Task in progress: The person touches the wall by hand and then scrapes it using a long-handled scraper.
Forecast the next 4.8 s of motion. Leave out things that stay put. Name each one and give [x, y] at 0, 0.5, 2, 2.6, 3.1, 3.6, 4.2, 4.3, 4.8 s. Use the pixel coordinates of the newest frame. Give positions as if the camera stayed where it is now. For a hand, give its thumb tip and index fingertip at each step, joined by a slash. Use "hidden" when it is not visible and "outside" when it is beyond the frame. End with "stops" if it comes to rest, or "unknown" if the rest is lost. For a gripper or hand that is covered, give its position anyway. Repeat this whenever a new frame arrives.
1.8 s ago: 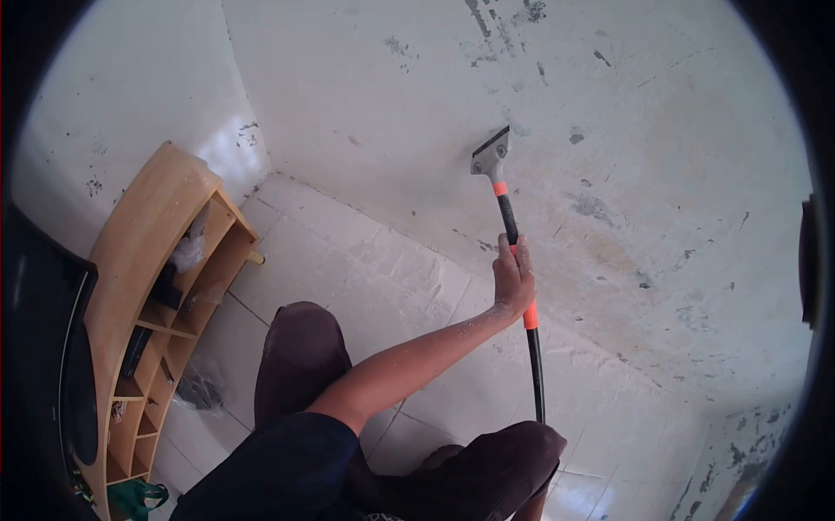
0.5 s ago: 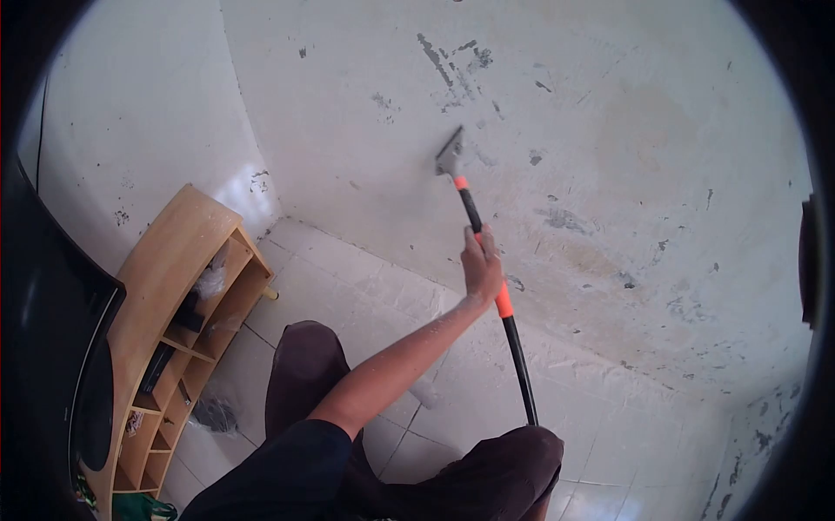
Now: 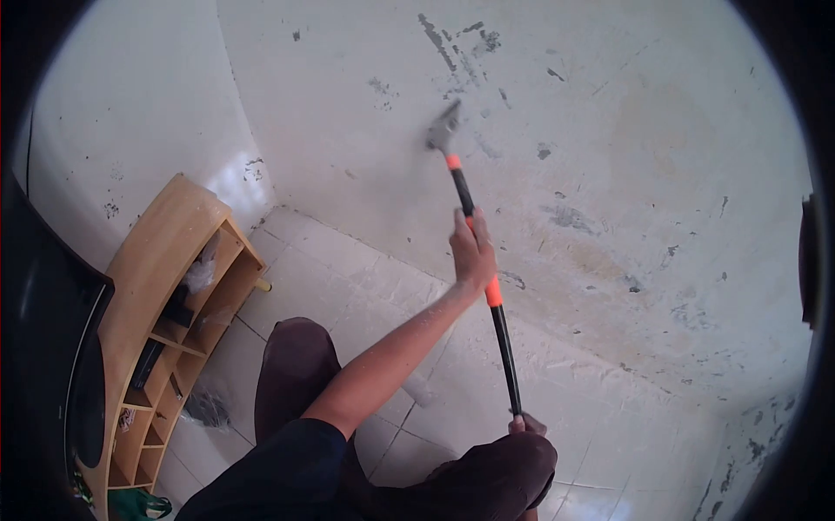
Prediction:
long-handled black and orange scraper: [496, 305] [444, 193] [539, 261] [464, 105] [558, 191] outside [587, 137] [575, 104] outside
left hand: [476, 205]/[476, 216] [397, 99]/[407, 115] [526, 126]/[520, 147] outside/[421, 14] [532, 39]/[519, 59] outside outside/[535, 9] outside outside
right hand: [516, 414]/[510, 421] [526, 346]/[523, 362] [547, 414]/[546, 398] [545, 355]/[541, 331] [567, 404]/[562, 382] [563, 321]/[557, 282] [591, 428]/[600, 386] [590, 414]/[600, 368] [591, 337]/[598, 279]

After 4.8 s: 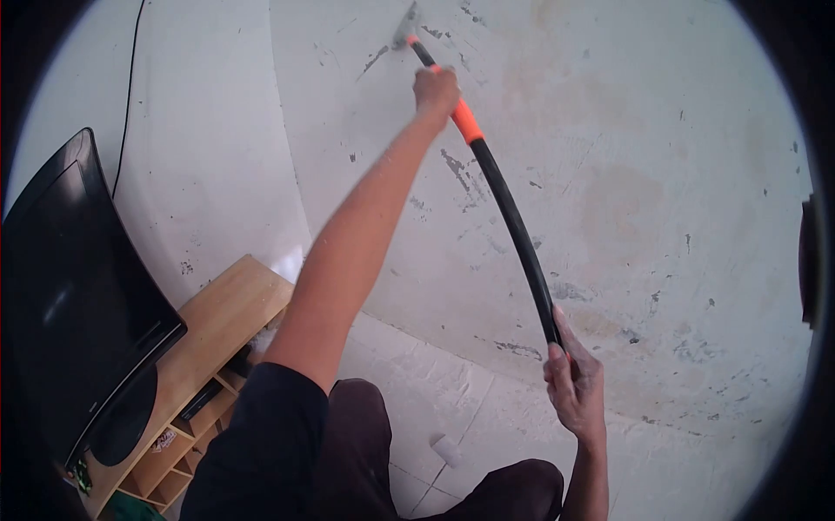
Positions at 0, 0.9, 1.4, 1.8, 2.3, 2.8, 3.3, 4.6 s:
long-handled black and orange scraper: [476, 139] [428, 142] [512, 257] [535, 270] [450, 196] [545, 318] [425, 268] [503, 350]
left hand: [451, 72]/[440, 79] [407, 84]/[404, 92] [483, 170]/[477, 182] [504, 188]/[502, 195] [420, 140]/[420, 143] [504, 248]/[498, 251] [402, 223]/[402, 227] [471, 290]/[458, 293]
right hand: [555, 349]/[557, 314] [524, 327]/[524, 291] [574, 432]/[579, 406] [592, 431]/[602, 406] [553, 361]/[551, 324] [623, 436]/[625, 420] [522, 379]/[519, 353] [562, 441]/[566, 434]

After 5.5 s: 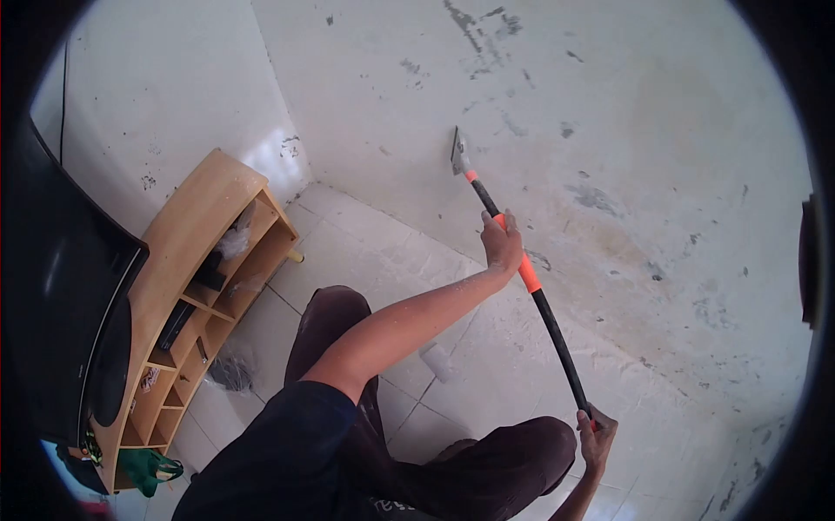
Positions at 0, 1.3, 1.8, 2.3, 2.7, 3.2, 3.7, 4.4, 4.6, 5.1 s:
long-handled black and orange scraper: [535, 289] [550, 325] [472, 228] [550, 317] [551, 314] [468, 237] [564, 331] [565, 333] [547, 307] [470, 260]
left hand: [507, 210]/[492, 213] [540, 241]/[530, 244] [435, 167]/[429, 176] [527, 241]/[507, 238] [529, 236]/[518, 240] [435, 180]/[431, 188] [540, 258]/[529, 263] [543, 261]/[536, 267] [515, 242]/[506, 245] [446, 205]/[440, 210]
right hand: [580, 408]/[583, 403] [571, 433]/[568, 447] [553, 343]/[559, 344] [586, 423]/[589, 442] [583, 413]/[582, 429] [544, 343]/[557, 360] [602, 434]/[609, 455] [594, 417]/[598, 433] [592, 394]/[599, 409] [540, 370]/[551, 382]

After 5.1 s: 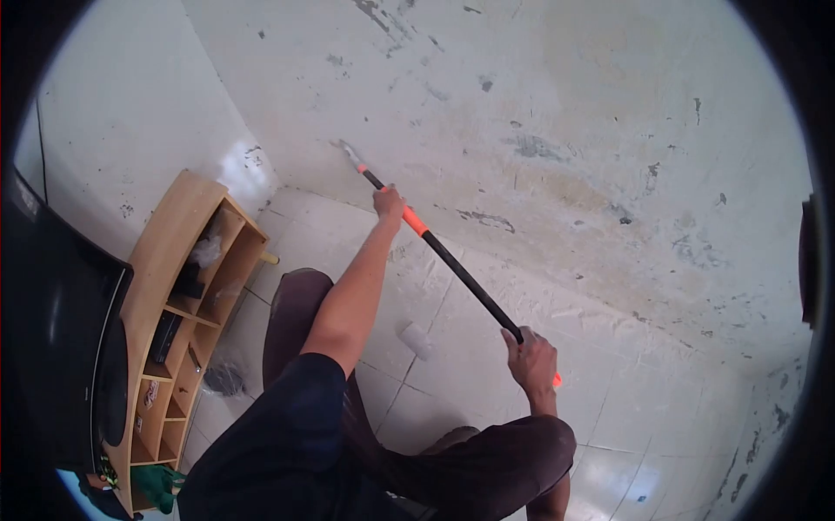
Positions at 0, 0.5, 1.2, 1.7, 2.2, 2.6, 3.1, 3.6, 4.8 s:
long-handled black and orange scraper: [424, 232] [523, 275] [423, 220] [474, 213] [376, 193] [461, 224] [411, 207] [495, 248] [474, 233]
left hand: [398, 185]/[394, 190] [487, 211]/[476, 214] [394, 176]/[386, 181] [433, 164]/[429, 169] [365, 162]/[368, 170] [432, 179]/[431, 186] [393, 176]/[393, 184] [459, 193]/[449, 198] [436, 175]/[411, 172]
right hand: [509, 332]/[525, 344] [588, 387]/[597, 401] [513, 316]/[525, 319] [600, 339]/[609, 324] [463, 270]/[476, 257] [571, 346]/[585, 332] [505, 284]/[515, 273] [583, 361]/[601, 379] [539, 324]/[553, 343]

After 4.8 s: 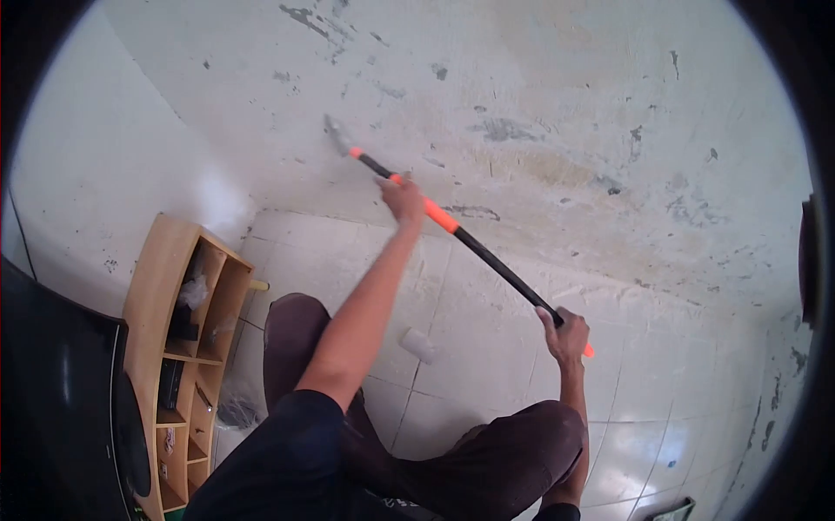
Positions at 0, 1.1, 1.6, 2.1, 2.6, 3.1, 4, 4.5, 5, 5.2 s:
long-handled black and orange scraper: [455, 229] [518, 272] [441, 237] [567, 293] [467, 237] [551, 255] [459, 218] [557, 224] [374, 177] [458, 214]
left hand: [407, 175]/[381, 176] [467, 208]/[444, 209] [401, 191]/[390, 199] [526, 230]/[509, 235] [422, 200]/[412, 207] [497, 199]/[496, 210] [436, 192]/[443, 199] [466, 133]/[453, 142] [335, 137]/[331, 144] [397, 151]/[384, 159]
right hand: [539, 313]/[556, 329] [589, 356]/[604, 374] [538, 320]/[559, 336] [636, 384]/[648, 402] [574, 305]/[598, 317] [671, 365]/[689, 379] [591, 283]/[643, 292] [666, 379]/[671, 406] [516, 269]/[548, 289] [575, 326]/[599, 350]

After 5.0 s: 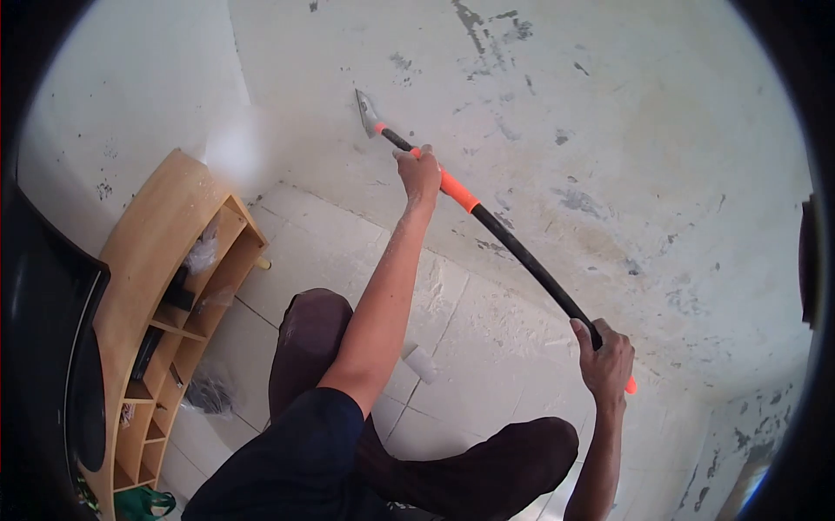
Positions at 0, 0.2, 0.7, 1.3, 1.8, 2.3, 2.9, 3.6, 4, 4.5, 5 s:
long-handled black and orange scraper: [474, 207] [533, 264] [538, 282] [537, 293] [561, 313] [520, 305] [563, 340] [568, 293] [543, 252] [540, 264] [521, 235]
left hand: [430, 147]/[417, 151] [490, 187]/[466, 187] [499, 207]/[465, 198] [505, 222]/[473, 214] [525, 252]/[503, 252] [481, 251]/[467, 255] [537, 279]/[521, 277] [519, 236]/[520, 246] [498, 214]/[500, 219] [499, 213]/[502, 219] [484, 206]/[487, 211]
right hand: [580, 325]/[596, 344] [599, 375]/[610, 396] [586, 375]/[593, 390] [582, 383]/[592, 402] [609, 389]/[623, 407] [583, 382]/[600, 401] [605, 414]/[616, 432] [654, 383]/[675, 399] [674, 331]/[711, 329] [654, 375]/[698, 370] [660, 304]/[707, 294]

